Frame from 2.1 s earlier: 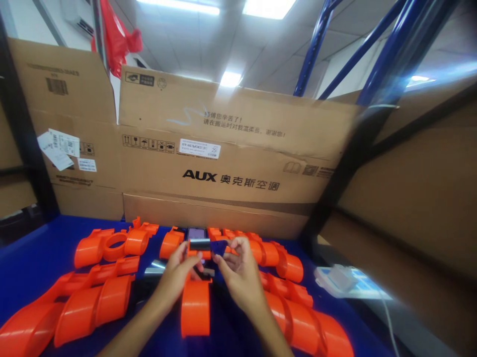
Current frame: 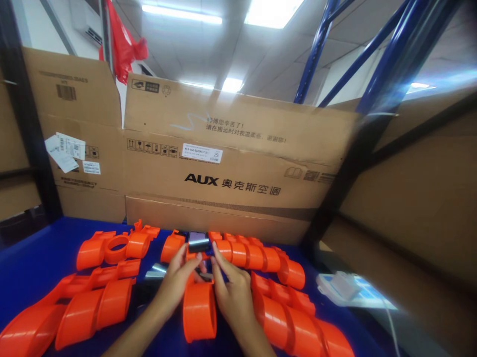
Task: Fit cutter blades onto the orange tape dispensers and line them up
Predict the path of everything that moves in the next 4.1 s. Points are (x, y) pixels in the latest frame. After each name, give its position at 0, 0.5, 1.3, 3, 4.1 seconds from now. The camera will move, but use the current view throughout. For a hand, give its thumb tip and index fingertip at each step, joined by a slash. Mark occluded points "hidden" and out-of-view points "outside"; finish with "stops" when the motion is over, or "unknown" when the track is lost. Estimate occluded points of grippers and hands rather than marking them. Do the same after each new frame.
orange tape dispenser: (199, 299) (198, 305) (200, 311) (192, 296) (198, 300)
small blue plastic clip: (209, 264) (214, 256) (208, 265) (187, 246) (195, 248)
left hand: (202, 253)/(202, 252) (207, 257)/(209, 250) (209, 261)/(212, 253) (188, 242)/(191, 237) (195, 246)/(205, 246)
right hand: (215, 263)/(214, 240) (225, 251)/(221, 237) (217, 256)/(216, 252) (221, 269)/(215, 269) (226, 248)/(220, 237)

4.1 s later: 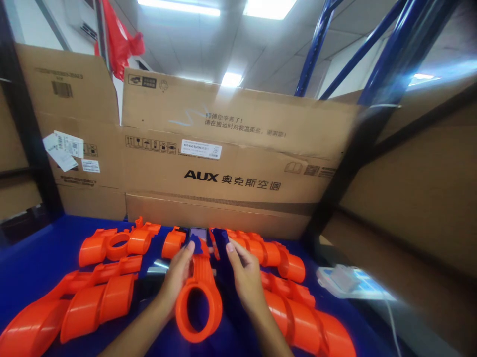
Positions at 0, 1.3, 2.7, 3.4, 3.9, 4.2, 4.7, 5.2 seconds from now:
orange tape dispenser: (199, 294) (213, 262) (202, 246) (223, 245) (216, 242) (180, 220) (152, 229) (154, 239)
glossy black blade cover: hidden hidden hidden (219, 218) (236, 211) (192, 190) (166, 212) hidden
blue plastic guard: (221, 243) (219, 249) (212, 257) (227, 235) (231, 233) (192, 214) hidden hidden
left hand: (195, 241)/(205, 241) (201, 250)/(192, 232) (197, 247)/(187, 233) (202, 257)/(201, 232) (214, 265)/(212, 252) (184, 237)/(180, 231) (156, 234)/(147, 227) (160, 237)/(157, 229)
right hand: (226, 243)/(220, 233) (219, 253)/(217, 237) (207, 269)/(213, 244) (235, 249)/(238, 231) unknown

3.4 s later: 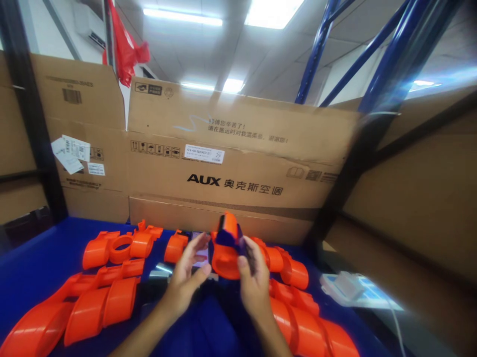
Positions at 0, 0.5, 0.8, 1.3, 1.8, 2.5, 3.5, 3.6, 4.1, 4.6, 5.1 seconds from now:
orange tape dispenser: (227, 250) (219, 246) (184, 224) (156, 232) (157, 242) (155, 248) stops
orange tape dispenser: (143, 242) (143, 242) (143, 242) hidden hidden hidden (219, 290) (215, 288) (183, 276) stops
glossy black blade cover: (222, 222) (238, 215) (196, 194) (169, 216) hidden hidden hidden hidden hidden hidden hidden
blue plastic guard: (230, 239) (234, 238) (195, 218) hidden hidden hidden hidden hidden hidden hidden hidden
left hand: (206, 262)/(204, 236) (217, 269)/(215, 256) (187, 241)/(183, 235) (159, 237)/(150, 230) (163, 241)/(159, 233) unknown

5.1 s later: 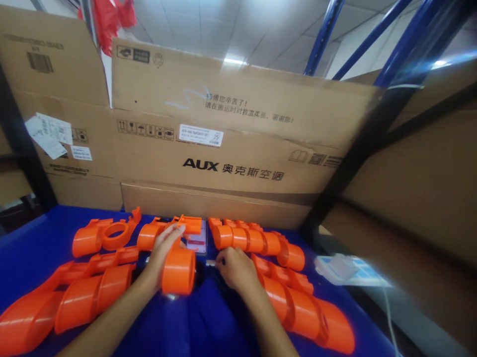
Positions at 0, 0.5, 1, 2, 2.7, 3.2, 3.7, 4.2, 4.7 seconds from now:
orange tape dispenser: (180, 262) (181, 263) (187, 274) (190, 279) (198, 287) (197, 283) (198, 288) (198, 290) (202, 292)
metal cutter blade: (211, 263) (213, 249) (219, 235) (220, 232) (215, 235) (212, 232) (206, 234) stops
left hand: (184, 226)/(185, 233) (186, 227)/(187, 234) (194, 234)/(192, 238) (195, 236)/(199, 244) (202, 243)/(204, 242) (200, 241)/(205, 241) (203, 247)/(205, 242) (203, 248)/(203, 242) (206, 251)/(205, 242)
right hand: (220, 261)/(218, 262) (219, 253)/(216, 259) (227, 234)/(225, 238) (226, 235)/(223, 240) (220, 237)/(217, 243) (223, 238)/(221, 241) (220, 244)/(215, 243) (230, 276)/(227, 273) (221, 249)/(218, 235)

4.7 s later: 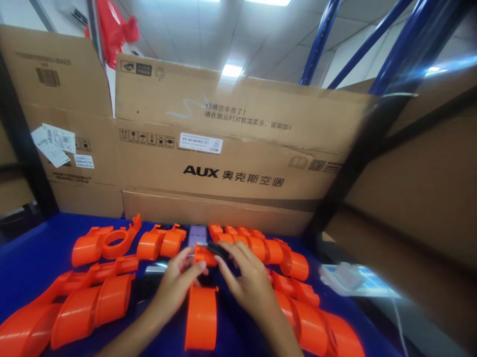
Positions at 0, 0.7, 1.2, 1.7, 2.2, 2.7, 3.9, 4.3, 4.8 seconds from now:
orange tape dispenser: (202, 304) (185, 298) (186, 302) (191, 306) (190, 303) (190, 304) (191, 309) (191, 310) (194, 317)
glossy black blade cover: (218, 251) (194, 242) (196, 245) (200, 248) (198, 247) (198, 248) (199, 249) (199, 250) (206, 257)
small blue plastic clip: hidden hidden hidden hidden (220, 261) (222, 257) (205, 273) (204, 275) (215, 265)
left hand: (206, 260)/(205, 251) (193, 254)/(190, 257) (195, 254)/(191, 256) (200, 256)/(198, 257) (198, 254)/(196, 253) (197, 254)/(198, 256) (201, 256)/(200, 252) (200, 256)/(200, 259) (213, 274)/(211, 244)
right hand: (222, 258)/(218, 244) (221, 257)/(216, 247) (223, 271)/(220, 264) (224, 269)/(223, 269) (222, 255)/(223, 257) (220, 252)/(221, 245) (213, 264)/(215, 271) (212, 266)/(218, 271) (222, 254)/(213, 246)

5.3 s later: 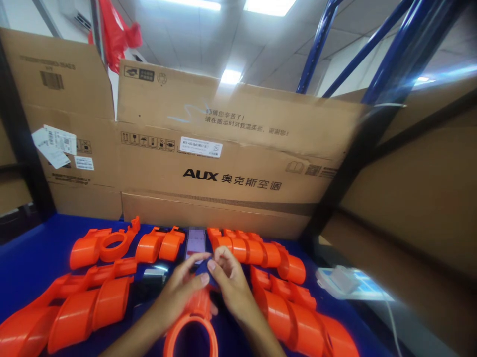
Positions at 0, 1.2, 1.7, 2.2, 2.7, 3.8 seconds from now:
orange tape dispenser: (192, 322) (184, 305) (215, 313) (214, 306) (214, 300) (209, 272)
small blue plastic clip: (202, 269) (186, 251) (197, 264) (194, 258) (191, 255) (191, 261)
blue plastic guard: hidden hidden (227, 270) (221, 264) (212, 254) (219, 260)
left hand: (210, 272)/(211, 255) (188, 247)/(195, 241) (201, 266)/(206, 254) (200, 261)/(204, 251) (197, 258)/(200, 246) (197, 259)/(191, 237)
right hand: (210, 259)/(216, 264) (213, 280)/(220, 287) (229, 246)/(238, 259) (231, 250)/(213, 250) (220, 259)/(213, 241) (214, 264)/(216, 244)

